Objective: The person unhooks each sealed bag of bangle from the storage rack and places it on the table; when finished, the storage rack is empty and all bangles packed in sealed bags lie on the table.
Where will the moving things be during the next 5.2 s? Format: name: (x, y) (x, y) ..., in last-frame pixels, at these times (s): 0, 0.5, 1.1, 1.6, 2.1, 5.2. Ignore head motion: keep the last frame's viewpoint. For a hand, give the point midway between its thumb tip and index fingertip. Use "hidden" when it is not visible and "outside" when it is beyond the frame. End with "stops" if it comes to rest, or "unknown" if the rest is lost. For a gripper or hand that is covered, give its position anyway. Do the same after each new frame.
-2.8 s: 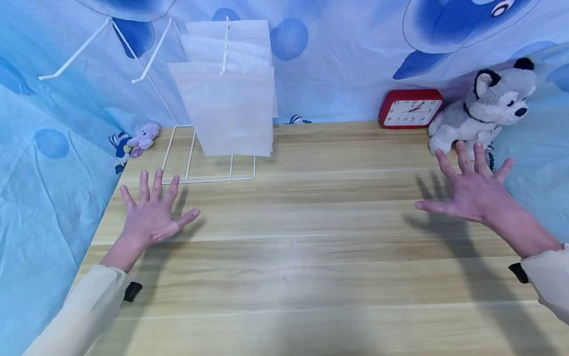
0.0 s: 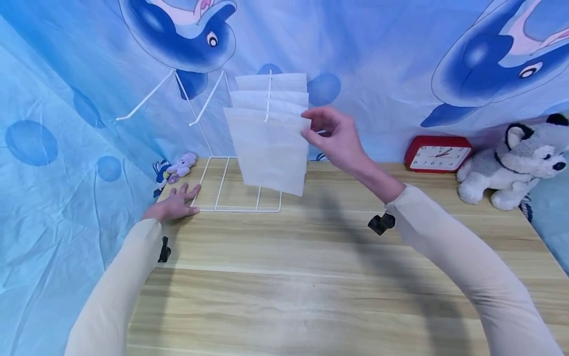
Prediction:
white sealed bag with pale bangle: (269, 150) (268, 151) (269, 156) (269, 160) (289, 164) hidden
right hand: (297, 123) (278, 115) (278, 116) (279, 117) (303, 120) unknown

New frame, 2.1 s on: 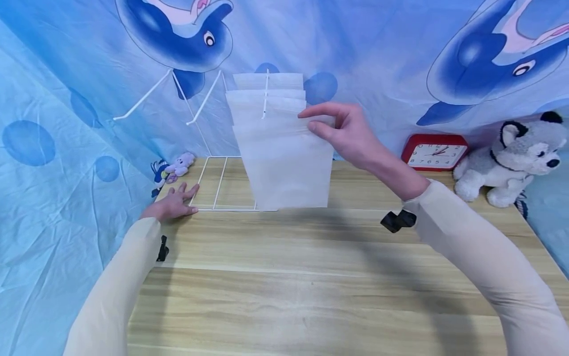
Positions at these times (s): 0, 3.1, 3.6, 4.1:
white sealed bag with pale bangle: (285, 162) hidden hidden (495, 251)

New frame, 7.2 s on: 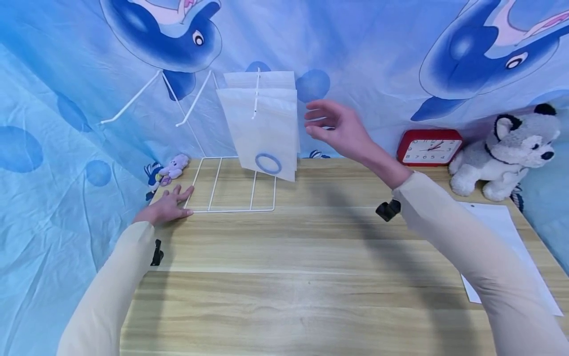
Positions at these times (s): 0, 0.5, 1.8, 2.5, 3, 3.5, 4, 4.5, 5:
sealed bag with blue bangle: (262, 134) (262, 135) (262, 146) (262, 158) (309, 165) (375, 177) (407, 191) (413, 196) (404, 204)
right hand: (302, 117) (278, 103) (264, 104) (270, 112) (325, 117) (398, 136) (435, 155) (438, 150) (414, 156)

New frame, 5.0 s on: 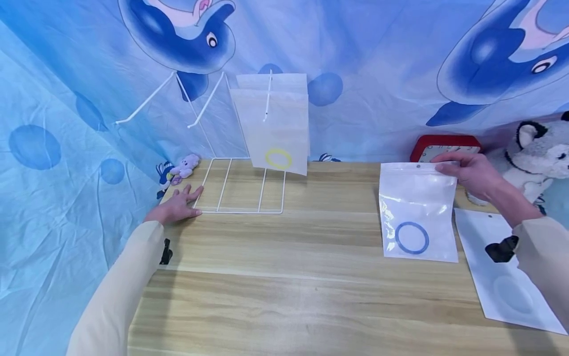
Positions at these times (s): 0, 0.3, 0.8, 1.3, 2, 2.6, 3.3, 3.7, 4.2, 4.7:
sealed bag with blue bangle: hidden (420, 216) (412, 209) (413, 206) (413, 205) (398, 228) stops
right hand: (429, 162) (426, 168) (425, 169) (424, 171) (426, 172) (429, 167) (380, 151) (335, 130) (297, 101) (287, 95)

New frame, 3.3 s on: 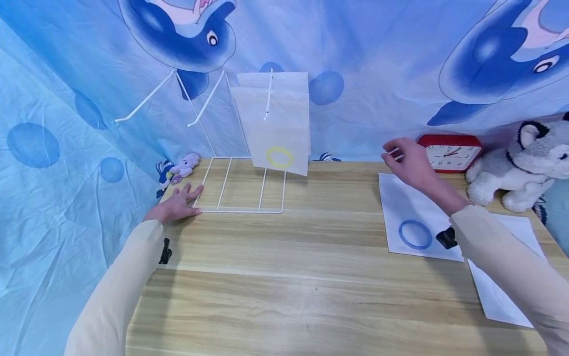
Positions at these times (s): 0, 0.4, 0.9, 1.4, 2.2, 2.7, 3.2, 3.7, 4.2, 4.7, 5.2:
sealed bag with yellow bangle: (275, 131) (275, 131) (274, 131) (274, 130) (275, 141) (274, 150) (272, 158) (296, 175) (333, 182) (354, 186) (350, 188)
right hand: (381, 151) (336, 129) (298, 100) (288, 94) (286, 97) (286, 106) (288, 114) (319, 129) (358, 143) (379, 144) (366, 143)

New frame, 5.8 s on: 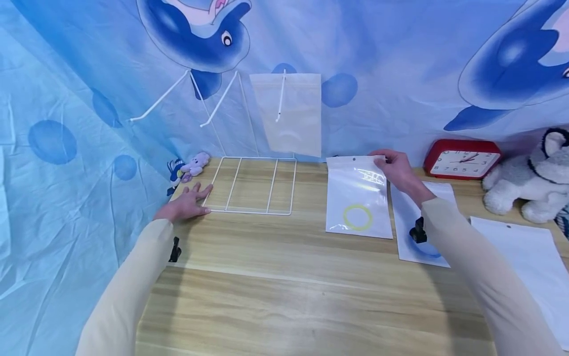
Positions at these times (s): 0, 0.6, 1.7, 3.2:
right hand: (371, 156) (369, 160) (351, 149) (305, 75)

